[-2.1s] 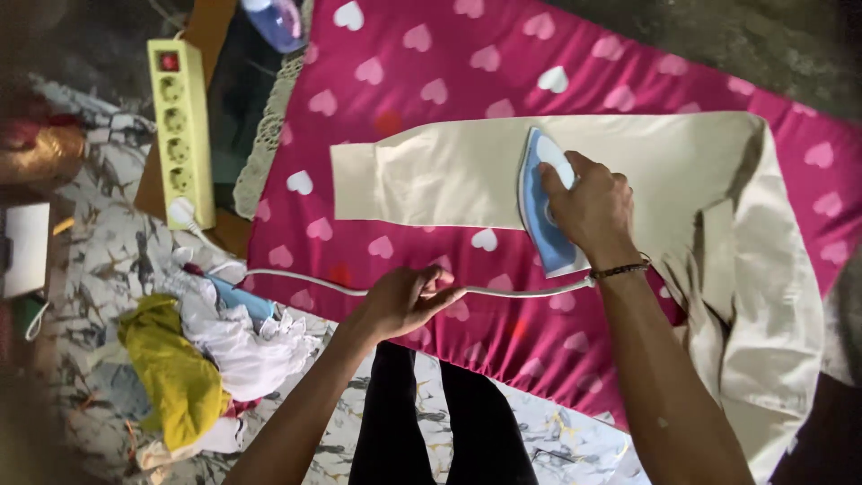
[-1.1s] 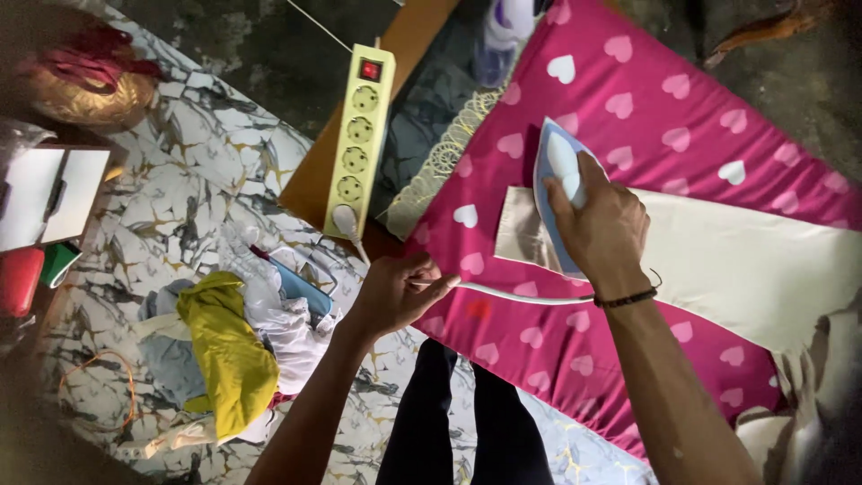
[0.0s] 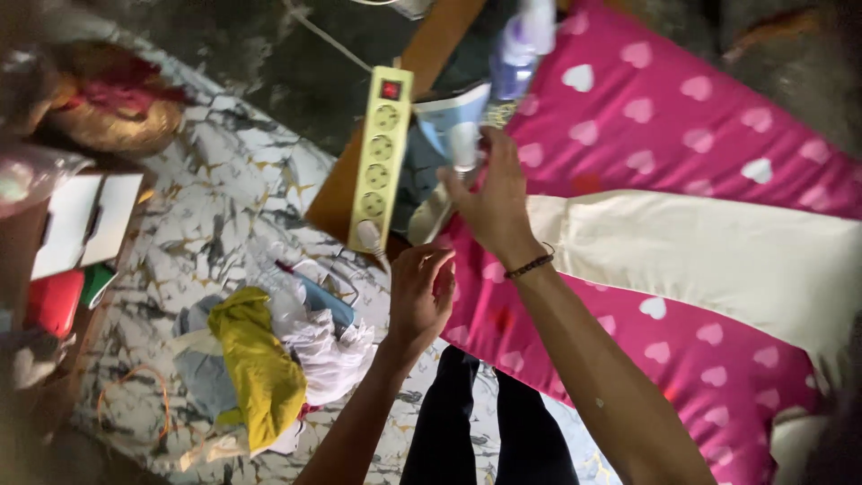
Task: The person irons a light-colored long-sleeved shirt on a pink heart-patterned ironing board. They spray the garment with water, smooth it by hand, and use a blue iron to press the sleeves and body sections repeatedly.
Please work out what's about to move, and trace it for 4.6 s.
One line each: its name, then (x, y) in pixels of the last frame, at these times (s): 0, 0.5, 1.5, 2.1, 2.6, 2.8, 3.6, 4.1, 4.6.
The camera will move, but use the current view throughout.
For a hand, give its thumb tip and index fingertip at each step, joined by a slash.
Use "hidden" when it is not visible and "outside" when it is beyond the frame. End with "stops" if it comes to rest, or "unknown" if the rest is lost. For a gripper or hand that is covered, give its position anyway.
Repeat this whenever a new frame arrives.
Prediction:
blue and white iron: (454, 124) (480, 114) (480, 114) (480, 114) (480, 114) (480, 114) (480, 114) (480, 114) (455, 130)
cream long-sleeved shirt: (754, 269) (760, 294) (774, 276) (713, 361) (712, 349) (718, 359) (728, 365) (724, 358) (724, 358)
left hand: (453, 272)/(451, 249) (567, 218)/(580, 189) (605, 108)/(622, 88) (520, 114)/(536, 110) (550, 125)/(556, 103) (575, 98)/(530, 76) (584, 80)/(598, 52) (574, 155)/(587, 106) (444, 235)/(439, 208)
right hand: (458, 164)/(488, 134) (793, 273)/(829, 258) outside (628, 347)/(668, 312) (582, 284)/(600, 265) (562, 274)/(594, 236) (546, 286)/(566, 244) (537, 284)/(555, 245) (450, 187)/(475, 151)

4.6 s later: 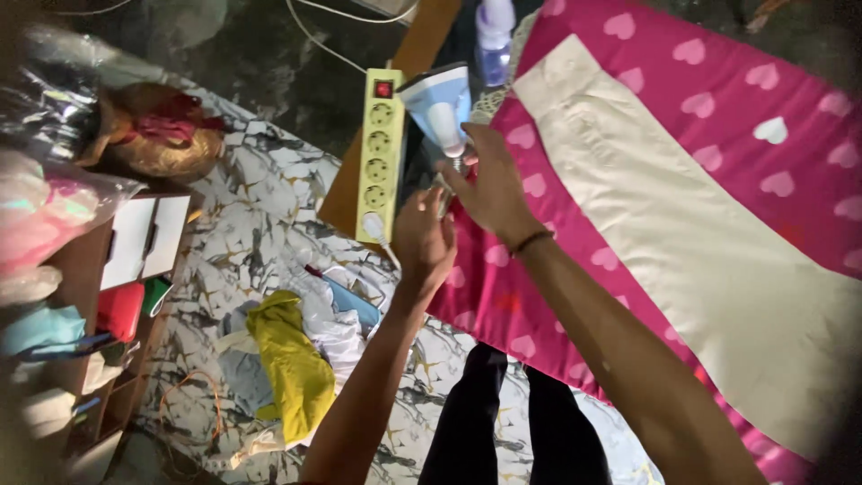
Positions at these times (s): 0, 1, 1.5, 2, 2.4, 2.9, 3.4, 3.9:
blue and white iron: (440, 108) (637, 223) (635, 165) (644, 152) (656, 208) (669, 201) (690, 246) (707, 303)
left hand: (446, 214)/(437, 187) (608, 304)/(603, 286) (580, 167)/(575, 116) (557, 157)/(559, 109) (552, 156)/(559, 111) (557, 157)/(567, 111) (641, 195)/(654, 151) (650, 232)/(660, 181)
right hand: (443, 164)/(463, 128) (623, 197)/(644, 214) (630, 133)/(652, 151) (637, 123)/(658, 145) (646, 178)/(660, 197) (670, 168)/(684, 192) (696, 214)/(703, 238) (710, 276)/(716, 292)

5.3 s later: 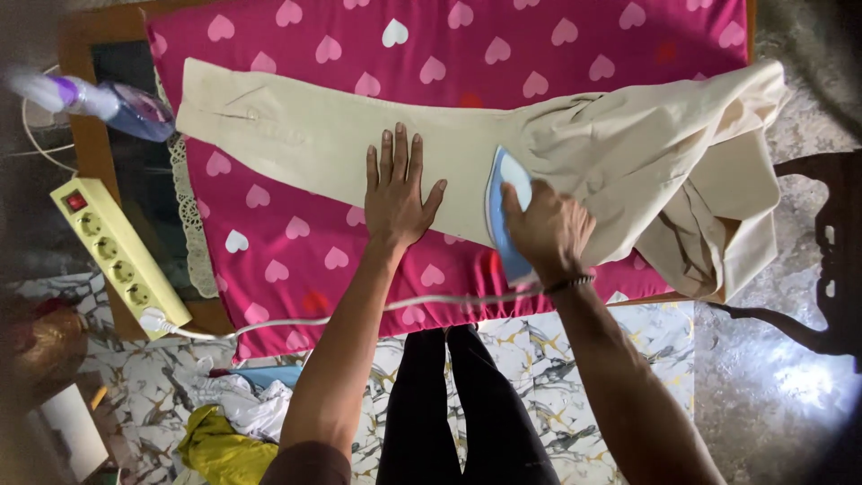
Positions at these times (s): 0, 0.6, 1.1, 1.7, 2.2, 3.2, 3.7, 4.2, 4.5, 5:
blue and white iron: (512, 213) (453, 246) (352, 205) (204, 182) (186, 168) (366, 187) (455, 200) (486, 188) (486, 223) (414, 213)
left hand: (443, 180)/(415, 135) (387, 192)/(361, 150) (310, 195)/(272, 157) (245, 204)/(208, 182) (246, 202)/(214, 182) (359, 200)/(336, 161) (399, 199)/(379, 155) (399, 199)/(380, 157) (398, 201)/(377, 159) (380, 241)/(383, 244)
right hand: (506, 186)/(530, 195) (453, 215)/(477, 220) (355, 174)/(387, 169) (216, 167)/(251, 148) (209, 154)/(254, 150) (376, 158)/(411, 162) (460, 171)/(490, 181) (483, 159)/(511, 163) (485, 194)/(511, 195) (415, 179)/(442, 189)

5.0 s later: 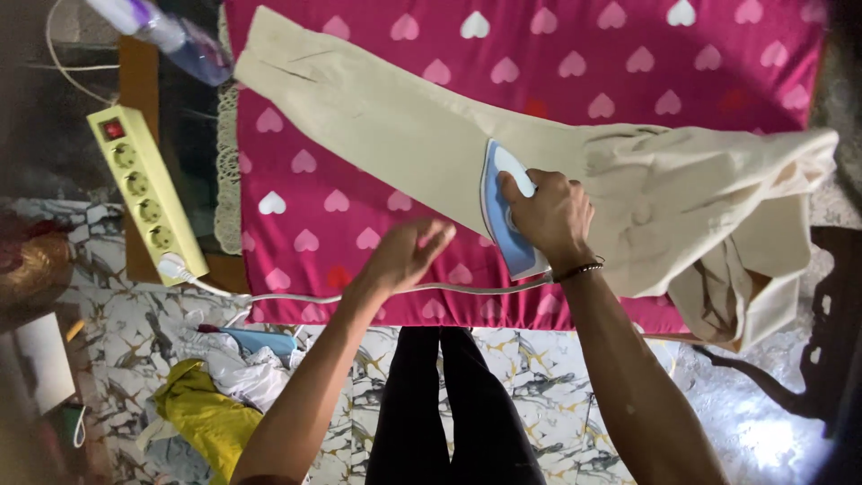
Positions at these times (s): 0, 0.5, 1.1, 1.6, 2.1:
blue and white iron: (512, 207) (292, 187) (132, 163) (146, 154) (146, 154)
cream long-sleeved shirt: (620, 202) (620, 202) (620, 202) (620, 202) (592, 209)
left hand: (449, 230)/(444, 234) (333, 276)/(340, 281) (250, 287)/(238, 268) (288, 282)/(260, 260) (538, 310)/(541, 256)
right hand: (502, 175)/(521, 190) (314, 190)/(347, 164) (197, 192)/(219, 164) (236, 221)/(255, 174) (537, 213)/(566, 186)

